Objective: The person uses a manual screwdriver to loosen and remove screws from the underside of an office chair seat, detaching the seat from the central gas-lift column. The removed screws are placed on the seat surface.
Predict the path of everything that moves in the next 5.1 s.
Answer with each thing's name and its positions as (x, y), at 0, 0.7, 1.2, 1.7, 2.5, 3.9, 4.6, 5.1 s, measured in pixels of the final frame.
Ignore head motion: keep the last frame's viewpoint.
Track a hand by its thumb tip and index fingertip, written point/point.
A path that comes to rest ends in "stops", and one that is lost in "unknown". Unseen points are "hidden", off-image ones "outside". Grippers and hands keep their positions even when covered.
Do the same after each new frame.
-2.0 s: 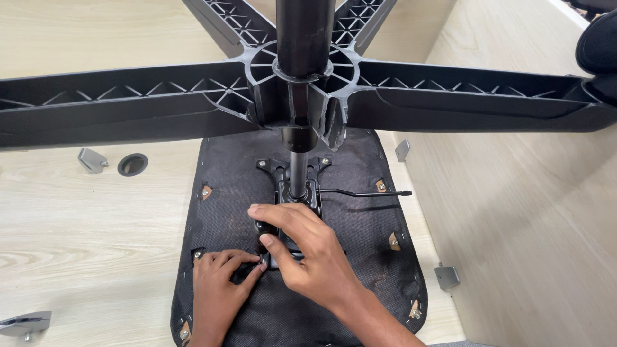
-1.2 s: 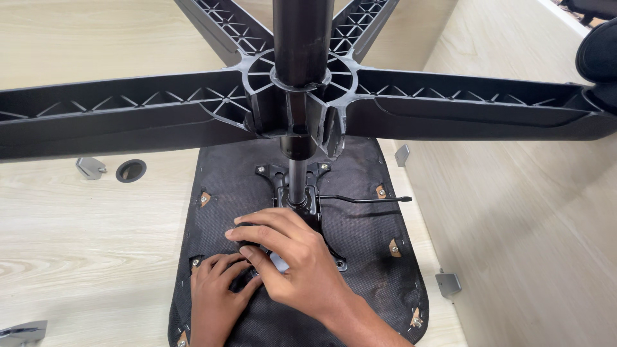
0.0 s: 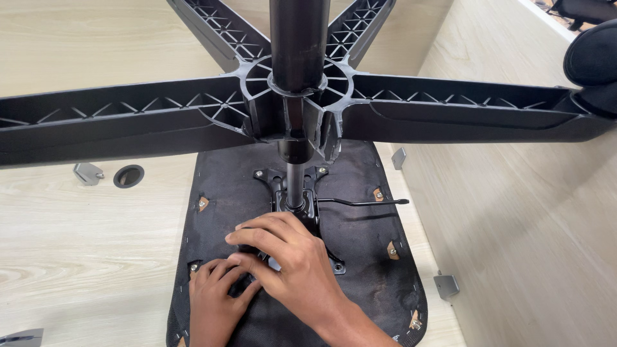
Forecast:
right hand: (232, 256)/(230, 237) (244, 258)/(230, 233) (232, 265)/(222, 241) (227, 262)/(228, 244) (235, 254)/(224, 236) (234, 256)/(229, 237) (232, 265)/(215, 243) (234, 266)/(226, 239)

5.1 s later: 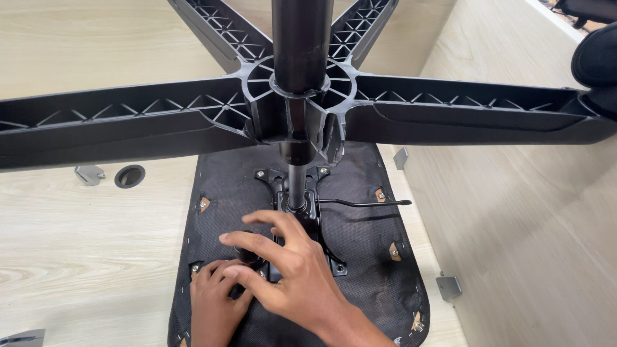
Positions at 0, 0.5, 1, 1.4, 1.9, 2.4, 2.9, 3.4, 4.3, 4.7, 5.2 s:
black-handled screwdriver: (249, 258) (247, 254) (249, 248) (246, 247) (247, 244) (242, 241) (243, 244) (248, 246) (243, 246) (242, 245) (246, 238)
right hand: (235, 269)/(227, 241) (235, 264)/(231, 238) (234, 259)/(238, 233) (235, 259)/(233, 229) (235, 251)/(230, 226) (239, 245)/(222, 217) (238, 253)/(232, 230) (237, 256)/(236, 231) (234, 255)/(222, 227) (233, 252)/(224, 228) (242, 238)/(232, 214)

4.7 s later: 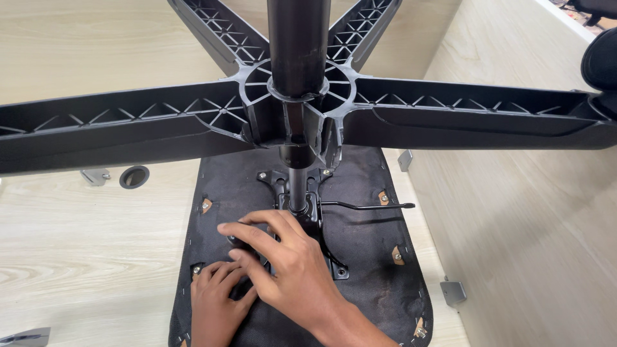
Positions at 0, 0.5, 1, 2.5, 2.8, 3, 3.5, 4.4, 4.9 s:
right hand: (232, 255)/(224, 231) (242, 241)/(232, 217) (233, 255)/(233, 225) (233, 261)/(230, 234) (239, 254)/(227, 227) (236, 268)/(235, 237) (232, 258)/(234, 240) (241, 255)/(229, 226) (234, 259)/(239, 234)

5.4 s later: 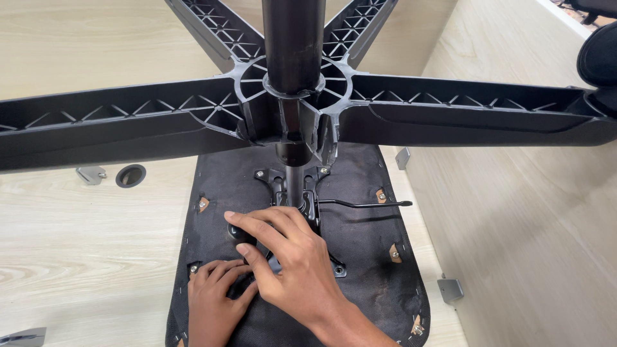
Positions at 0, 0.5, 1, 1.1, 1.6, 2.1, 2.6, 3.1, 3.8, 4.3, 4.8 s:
black-handled screwdriver: (242, 240) (247, 242) (250, 241) (250, 246) (246, 244) (247, 239) (247, 246) (250, 250) (249, 250) (250, 242) (249, 239)
left hand: (258, 283)/(248, 270) (258, 285)/(248, 271) (242, 286)/(248, 270) stops
right hand: (241, 248)/(231, 218) (241, 245)/(233, 222) (243, 247)/(238, 220) (231, 261)/(236, 227) (236, 250)/(233, 225) (243, 245)/(232, 211) (232, 257)/(231, 224) (233, 258)/(237, 236) (231, 262)/(237, 230) (241, 247)/(235, 222) (250, 249)/(240, 219)

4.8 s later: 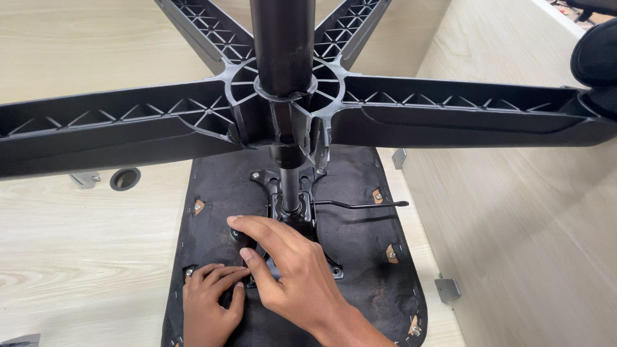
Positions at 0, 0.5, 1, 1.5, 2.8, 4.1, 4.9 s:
black-handled screwdriver: (243, 242) (246, 248) (243, 249) (246, 251) (236, 256) (240, 262) (242, 255)
right hand: (244, 252)/(234, 222) (230, 264)/(235, 231) (233, 263)/(234, 232) (230, 261)/(232, 236) (226, 271)/(230, 238) (229, 274)/(223, 247) (230, 265)/(227, 241)

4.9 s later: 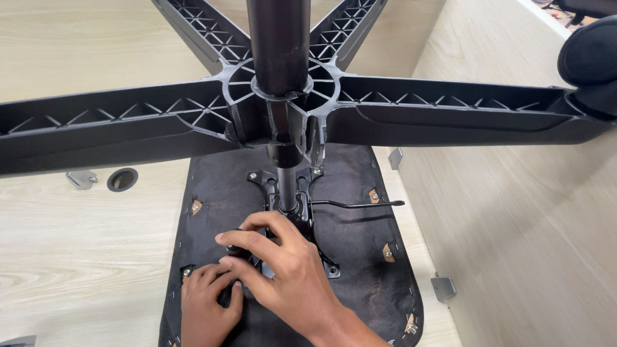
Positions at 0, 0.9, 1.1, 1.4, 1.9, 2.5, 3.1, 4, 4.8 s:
black-handled screwdriver: (239, 254) (239, 256) (231, 259) (238, 251) (235, 256) (241, 258) (237, 250) (233, 256) (232, 264)
right hand: (227, 264)/(224, 240) (224, 264)/(222, 239) (232, 275)/(214, 238) (224, 264)/(212, 241) (231, 263)/(214, 234) (223, 274)/(228, 241) (235, 261)/(228, 238) (232, 265)/(218, 240) (232, 276)/(218, 255)

